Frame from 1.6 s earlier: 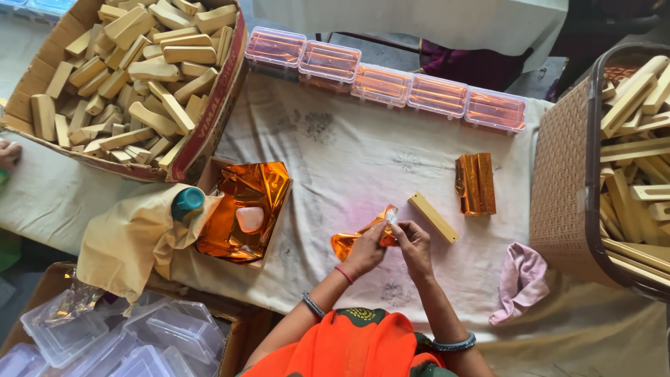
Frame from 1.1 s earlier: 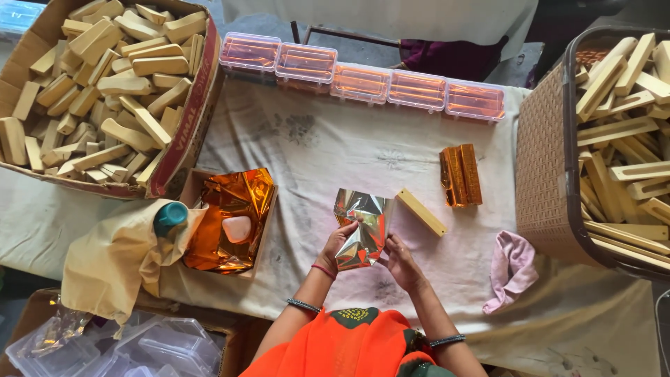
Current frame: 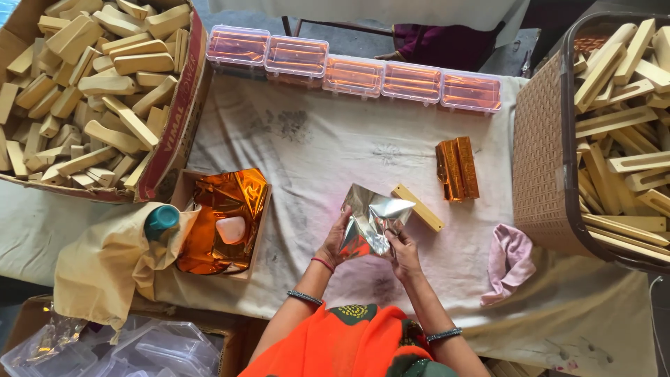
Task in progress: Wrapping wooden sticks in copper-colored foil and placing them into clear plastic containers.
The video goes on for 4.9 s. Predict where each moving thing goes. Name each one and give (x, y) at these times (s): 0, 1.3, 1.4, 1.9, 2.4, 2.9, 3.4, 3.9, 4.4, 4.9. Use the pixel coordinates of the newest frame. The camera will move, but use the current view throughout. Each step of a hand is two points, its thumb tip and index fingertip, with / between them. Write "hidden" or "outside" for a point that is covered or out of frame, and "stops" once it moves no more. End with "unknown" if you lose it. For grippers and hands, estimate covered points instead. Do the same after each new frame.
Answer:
copper and silver foil sheet: (374, 220) (376, 213) (367, 214) (367, 209) (365, 209) (370, 206) (366, 217) (367, 208) (360, 208) (366, 211)
wooden stick: (419, 208) (419, 208) (419, 208) (419, 208) (419, 208) (419, 208) (413, 199) (397, 204) (372, 182) (366, 185)
left hand: (349, 208)/(367, 210) (369, 227)/(366, 219) (369, 228)/(369, 223) (352, 233)/(350, 242) (362, 216)/(372, 205) (364, 224)/(382, 206) (384, 241)/(377, 218) (385, 247)/(390, 203) (373, 233)/(384, 204) (381, 243)/(381, 215)
right hand: (388, 233)/(388, 228) (383, 221)/(385, 220) (383, 218)/(384, 217) (387, 211)/(388, 216) (385, 209)/(391, 212) (374, 247)/(375, 241) (415, 211)/(424, 192) (404, 223)/(412, 205) (384, 196)/(379, 177) (376, 197)/(371, 180)

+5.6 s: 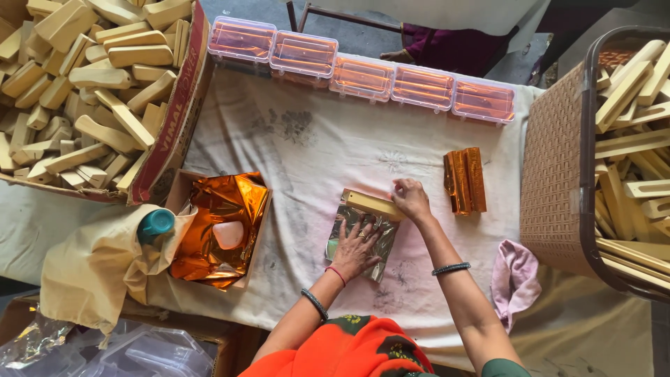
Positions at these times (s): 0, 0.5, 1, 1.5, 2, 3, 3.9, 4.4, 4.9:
copper and silver foil sheet: (365, 232) (369, 239) (367, 238) (367, 236) (375, 220) (368, 238) stops
left hand: (380, 260)/(383, 229) (363, 209)/(361, 201) (364, 207)/(366, 196) (360, 203)/(367, 192) (361, 198)/(364, 194) (352, 229)/(360, 214) (361, 220)/(364, 204) (357, 214)/(362, 207) (357, 214)/(364, 200)
right hand: (389, 194)/(393, 182) (380, 206)/(384, 201) (393, 209)/(394, 204) (393, 202)/(395, 201) (389, 204)/(393, 201) (389, 226)/(388, 210) (387, 232)/(387, 212) (388, 230)/(391, 209) (390, 229)/(389, 225)

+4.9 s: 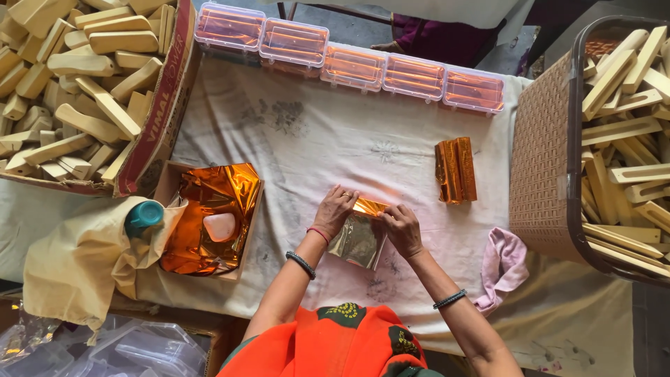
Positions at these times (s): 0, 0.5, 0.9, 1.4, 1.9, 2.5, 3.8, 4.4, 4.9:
copper and silver foil sheet: (360, 231) (361, 231) (360, 228) (367, 212) (365, 213) (362, 213) (357, 225) (356, 225) (351, 227)
left hand: (349, 204)/(356, 191) (349, 207)/(363, 193) (356, 207)/(354, 189) (354, 210)/(350, 197) (354, 212)/(352, 193) (355, 211)/(355, 193) (343, 191)/(341, 201) (339, 193)/(328, 199) (339, 193)/(327, 199)
right hand: (382, 219)/(381, 215) (378, 217)/(383, 216) (378, 215)/(385, 214) (382, 212)/(391, 211) (382, 210)/(377, 201) (377, 215)/(382, 204) (373, 217)/(375, 207) (366, 221)/(370, 202) (365, 221)/(365, 208)

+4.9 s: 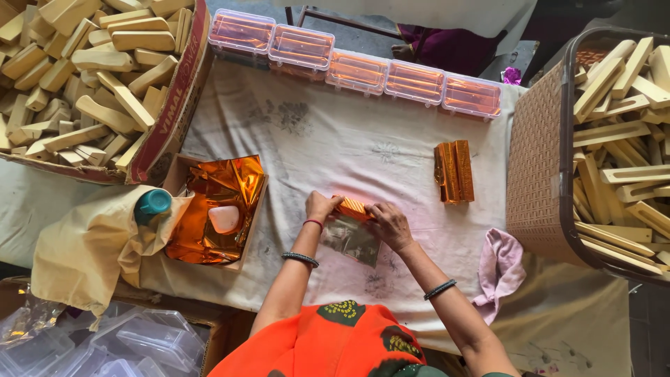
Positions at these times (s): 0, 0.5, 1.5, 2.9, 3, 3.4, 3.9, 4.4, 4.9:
copper and silver foil sheet: (353, 227) (356, 232) (360, 225) (345, 233) (345, 236) (347, 235) (346, 239) (337, 242) (379, 213)
left hand: (342, 194)/(330, 200) (350, 211)/(355, 203) (341, 216)/(351, 204) (335, 230)/(336, 217) (333, 234)/(335, 221) (332, 232)/(337, 221) (331, 239)/(336, 221) (316, 249)/(312, 221) (325, 262)/(318, 266)
right hand: (367, 222)/(367, 208) (370, 224)/(367, 210) (367, 223)/(368, 209) (359, 243)/(360, 230) (358, 245)/(358, 233) (360, 235)/(361, 228) (359, 248)/(361, 238) (357, 258)/(355, 238) (382, 237)/(394, 218)

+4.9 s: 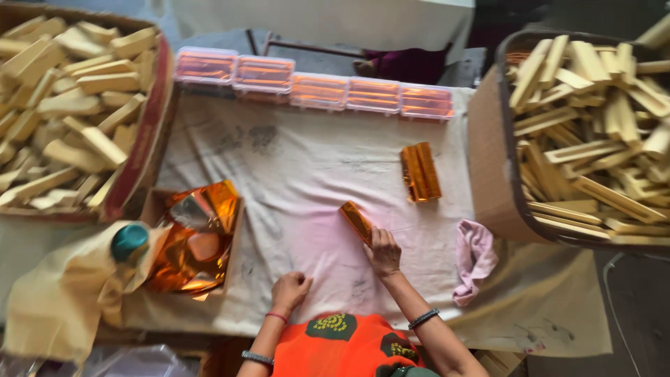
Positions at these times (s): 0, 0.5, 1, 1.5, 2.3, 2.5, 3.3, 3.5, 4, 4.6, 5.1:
copper and silver foil sheet: (357, 222) (378, 193) (397, 170) (346, 194) (394, 169) (394, 166) (385, 179) stops
pink cloth: (474, 258) (474, 258) (474, 258) (474, 258) (474, 258) (474, 258) (474, 258) (474, 258) (460, 248) (431, 240) (407, 233)
left hand: (312, 278)/(305, 283) (309, 272)/(303, 292) (310, 273)/(303, 293) (310, 272)/(303, 293) (310, 271)/(303, 292) (310, 272)/(303, 292) (313, 271)/(306, 291) (316, 288)/(305, 301) (281, 317)/(277, 318) outside outside
right hand: (365, 246)/(373, 226) (380, 215)/(391, 192) (397, 183)/(401, 178) (349, 210)/(350, 189) (395, 188)/(404, 171) (399, 188)/(396, 169) (387, 223)/(386, 208) (375, 273)/(372, 254) (349, 286)/(340, 279) (288, 275)/(279, 260) (315, 238)/(319, 219)

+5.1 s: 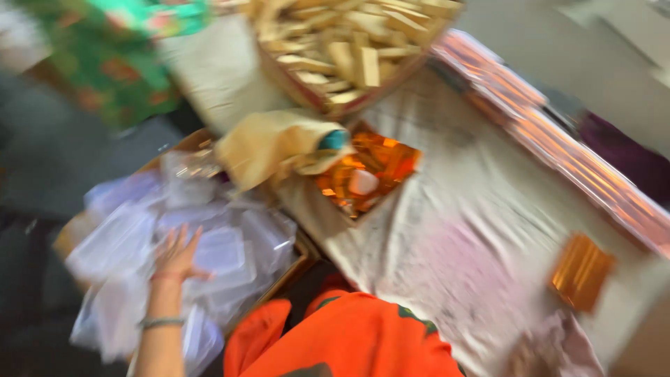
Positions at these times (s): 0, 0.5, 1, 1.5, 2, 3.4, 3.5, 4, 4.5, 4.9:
pink cloth: (563, 343) outside outside (564, 335) (501, 292) (528, 359) (551, 361) (559, 286) (563, 279) (480, 304)
empty clear plastic container: (218, 258) (349, 270) (483, 283) (514, 298) (522, 300) (520, 301) (521, 300) (504, 301) (525, 311) (520, 264)
right hand: (476, 269)/(492, 258) (539, 369)/outside outside/(547, 368) (584, 360)/(582, 350) (493, 301)/(504, 291) (547, 365)/(552, 362) (556, 363)/(562, 360) (543, 300)/(558, 293) (581, 302)/(576, 296) (499, 304)/(485, 305)

